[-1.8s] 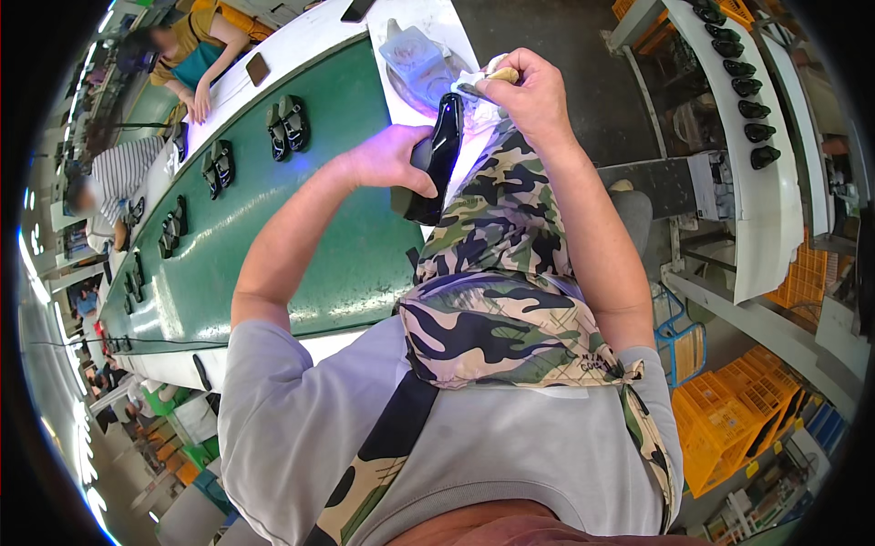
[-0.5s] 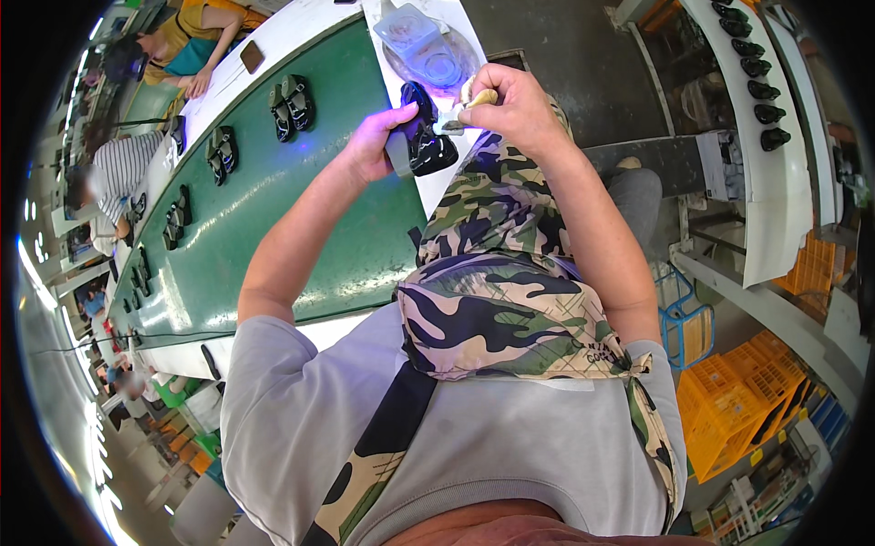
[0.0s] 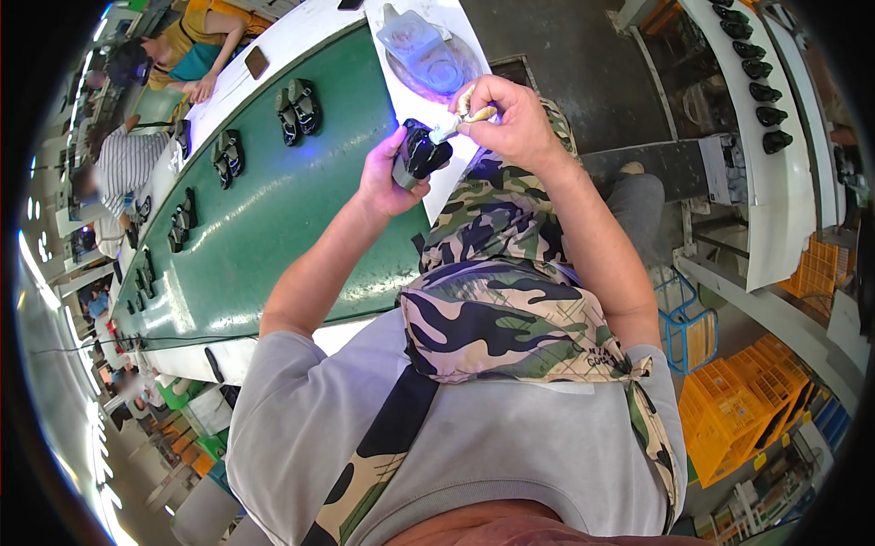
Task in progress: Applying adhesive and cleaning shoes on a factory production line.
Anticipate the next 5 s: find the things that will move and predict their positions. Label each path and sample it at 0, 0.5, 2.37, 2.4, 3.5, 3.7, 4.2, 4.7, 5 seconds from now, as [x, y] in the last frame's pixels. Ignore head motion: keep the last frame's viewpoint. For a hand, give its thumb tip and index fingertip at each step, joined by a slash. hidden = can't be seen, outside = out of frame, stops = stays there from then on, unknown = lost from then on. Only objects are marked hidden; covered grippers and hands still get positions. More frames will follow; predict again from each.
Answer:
small wooden-handled brush with white cloth: [459, 123] [463, 121] [629, 141] [626, 139] [655, 139] [626, 111] [458, 69] [447, 73] [451, 70]
glossy black shoe: [306, 108] [306, 108] [306, 108] [306, 108] [306, 108] [303, 97] [323, 159] [315, 161] [326, 158]
glossy black shoe: [288, 117] [288, 117] [288, 117] [288, 117] [288, 117] [293, 111] [330, 177] [344, 181] [344, 181]
right hand: [465, 128]/[481, 118] [471, 125]/[486, 117] [631, 137]/[634, 141] [633, 139]/[635, 142] [665, 137]/[664, 135] [631, 108]/[636, 105] [462, 71]/[462, 66] [454, 77]/[453, 73] [457, 78]/[455, 75]

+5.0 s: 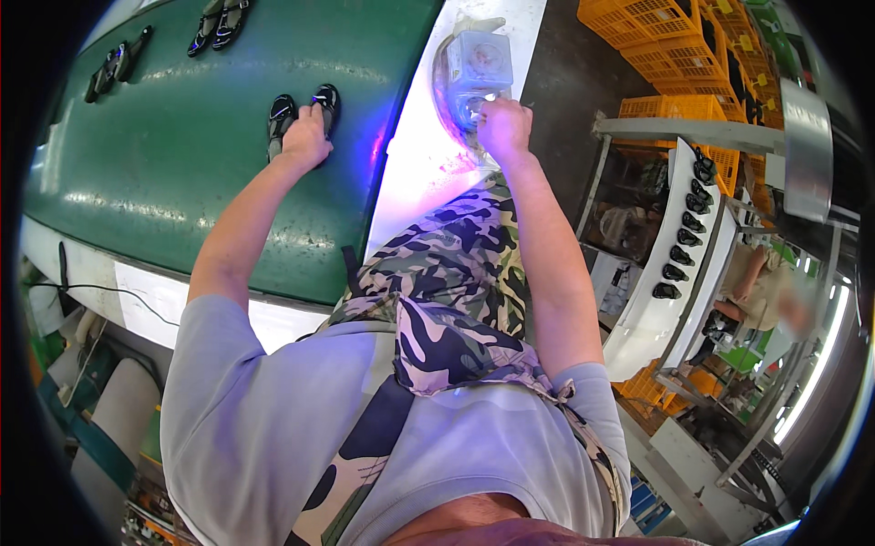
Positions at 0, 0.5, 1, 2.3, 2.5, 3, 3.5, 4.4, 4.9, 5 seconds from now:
small wooden-handled brush with white cloth: [483, 109] [506, 136] [529, 137] [517, 148] [528, 152] [537, 138] [516, 135] [489, 175] stops
glossy black shoe: [323, 115] [334, 147] [390, 112] [462, 161] [465, 156] [455, 148] [439, 168] [431, 154] [432, 162] [431, 164]
left hand: [327, 145]/[315, 105] [337, 172]/[316, 144] [413, 132]/[410, 90] [452, 142]/[487, 121] [447, 137]/[486, 117] [425, 181]/[454, 134] [439, 186]/[449, 156] [434, 131]/[440, 142] stops
right hand: [482, 119]/[482, 115] [514, 134]/[519, 136] [529, 135]/[538, 138] [517, 144]/[531, 140] [529, 149]/[543, 145] [534, 139]/[550, 139] [517, 135]/[532, 138] [485, 180]/[501, 178] [490, 180]/[507, 177] [492, 180]/[508, 178]

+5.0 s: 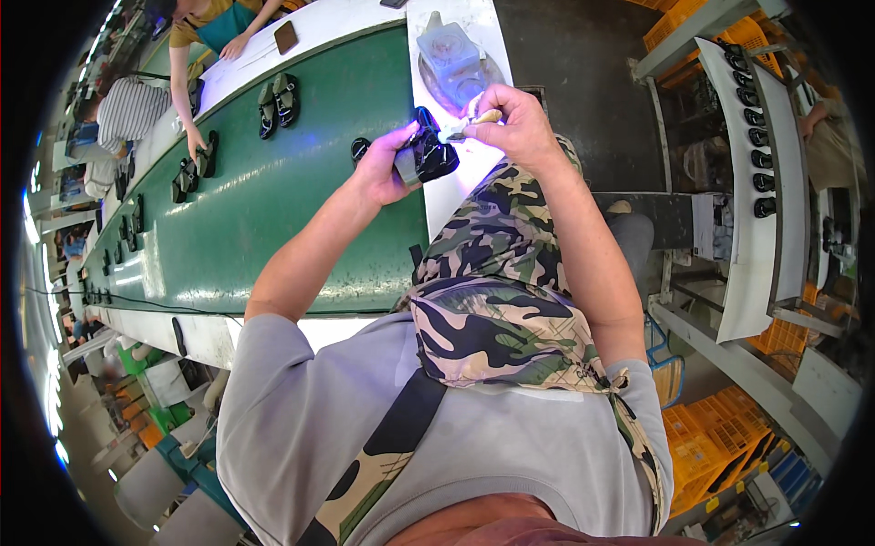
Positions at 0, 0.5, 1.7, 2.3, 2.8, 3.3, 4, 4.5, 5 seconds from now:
small wooden-handled brush with white cloth: [468, 126] [470, 127] [595, 136] [611, 180] [620, 177] [619, 183] [617, 187] [608, 162] [500, 103]
glossy black shoe: [429, 147] [428, 152] [550, 125] hidden [827, 168] [807, 167] [790, 151] stops
glossy black shoe: [362, 153] [362, 153] [362, 153] [362, 153] [362, 153] [362, 153] [362, 153] [375, 151] [415, 146]
left hand: [413, 126]/[432, 131] [411, 131]/[433, 137] [473, 82]/[508, 97] unknown
right hand: [468, 130]/[482, 122] [474, 135]/[488, 126] [593, 138]/[602, 141] [611, 174]/[616, 179] [622, 175]/[624, 181] [620, 185]/[625, 190] [626, 188]/[624, 186] [615, 157]/[619, 158] [499, 101]/[513, 100]

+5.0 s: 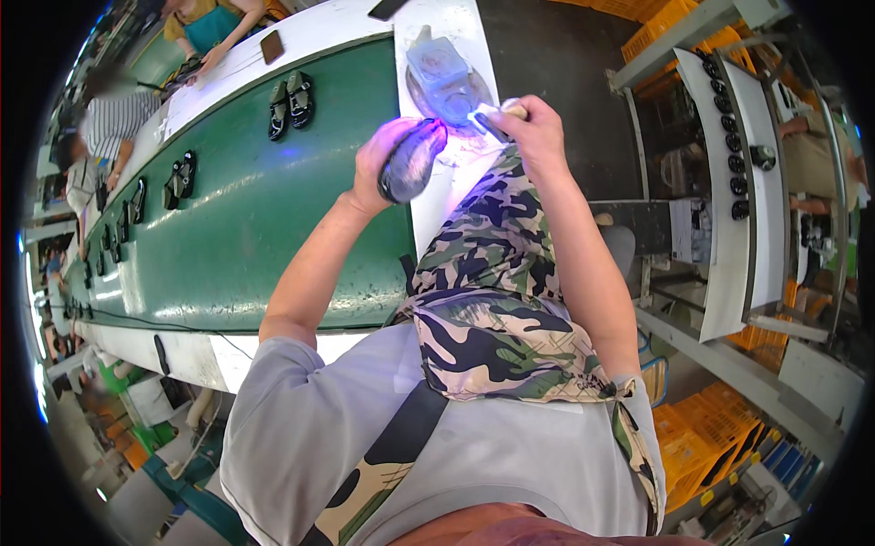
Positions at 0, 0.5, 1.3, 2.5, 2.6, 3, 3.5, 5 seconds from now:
small wooden-handled brush with white cloth: [494, 119] [494, 119] [496, 133] [498, 130] [495, 135] [486, 159] [493, 168] [572, 151]
glossy black shoe: [413, 160] [449, 184] [463, 160] [461, 185] [461, 185] [452, 170] [455, 179] [499, 161]
left hand: [425, 159]/[415, 126] [445, 162]/[447, 136] [451, 156]/[456, 122] [453, 194]/[462, 182] [455, 186]/[464, 178] [446, 146]/[457, 158] [443, 149]/[458, 162] [461, 126]/[509, 156]
right hand: [493, 117]/[506, 116] [491, 114]/[505, 114] [493, 126]/[506, 124] [496, 131]/[511, 129] [495, 135]/[510, 134] [487, 158]/[500, 154] [494, 172]/[508, 166] [567, 157]/[583, 158]

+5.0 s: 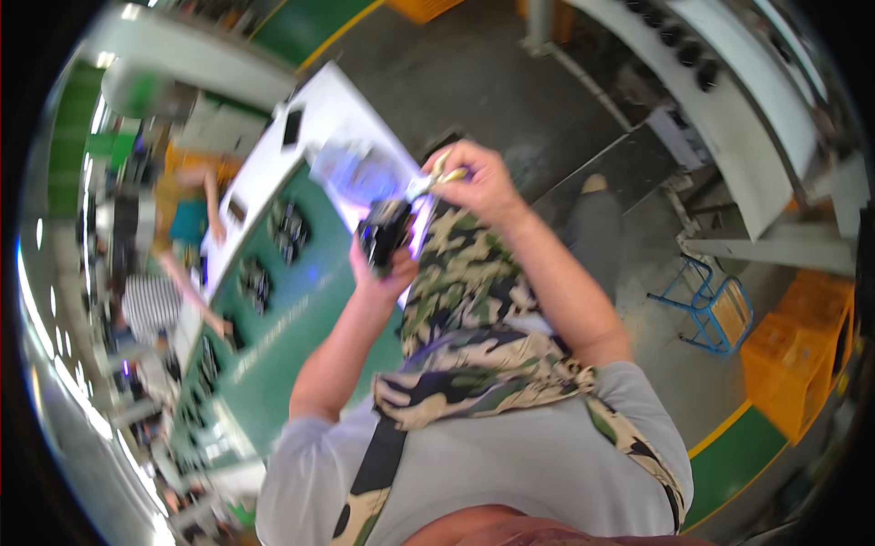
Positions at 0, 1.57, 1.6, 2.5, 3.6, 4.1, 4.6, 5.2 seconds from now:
small wooden-handled brush with white cloth: [435, 180] [559, 164] [558, 166] [608, 152] [384, 178] [385, 179] [407, 167] [393, 178]
glossy black shoe: [386, 232] hidden hidden hidden outside stops
glossy black shoe: [295, 227] [295, 227] [295, 227] [295, 227] [325, 311] [336, 298] [342, 299] [292, 261]
left hand: [358, 217]/[410, 213] [386, 180]/[373, 158] [365, 193]/[352, 175] [309, 201]/[298, 210] [355, 312]/[329, 305] [368, 301]/[340, 299] [364, 297]/[361, 303] [347, 259]/[321, 238]
right hand: [435, 189]/[449, 178] [565, 160]/[567, 160] [565, 161]/[566, 161] [611, 141]/[614, 143] [390, 179]/[389, 176] [390, 183]/[389, 179] [408, 165]/[416, 159] [391, 175]/[400, 170]

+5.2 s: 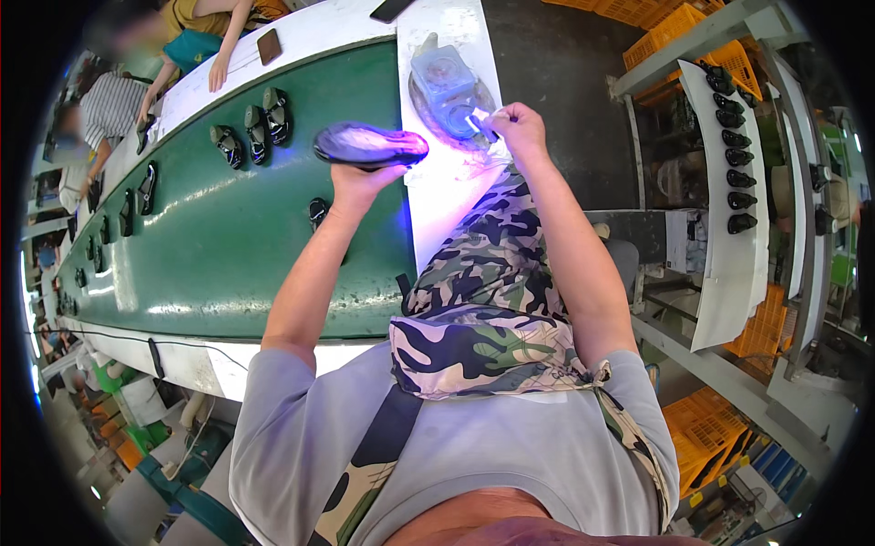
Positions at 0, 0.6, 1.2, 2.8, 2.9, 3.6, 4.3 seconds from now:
small wooden-handled brush with white cloth: [484, 124] [471, 92] [472, 125] [511, 118] [509, 120] [485, 148] [504, 155]
glossy black shoe: [369, 146] [431, 186] [440, 169] [462, 196] [462, 195] [459, 166] [459, 166]
left hand: [407, 175]/[392, 137] [420, 155]/[416, 129] [425, 143]/[424, 117] [438, 212]/[457, 173] [441, 208]/[459, 171] [439, 143]/[451, 145] [427, 126]/[452, 136]
right hand: [485, 121]/[495, 122] [470, 92]/[484, 87] [468, 122]/[482, 115] [512, 117]/[526, 113] [510, 118]/[524, 115] [487, 148]/[501, 143] [506, 162]/[522, 158]

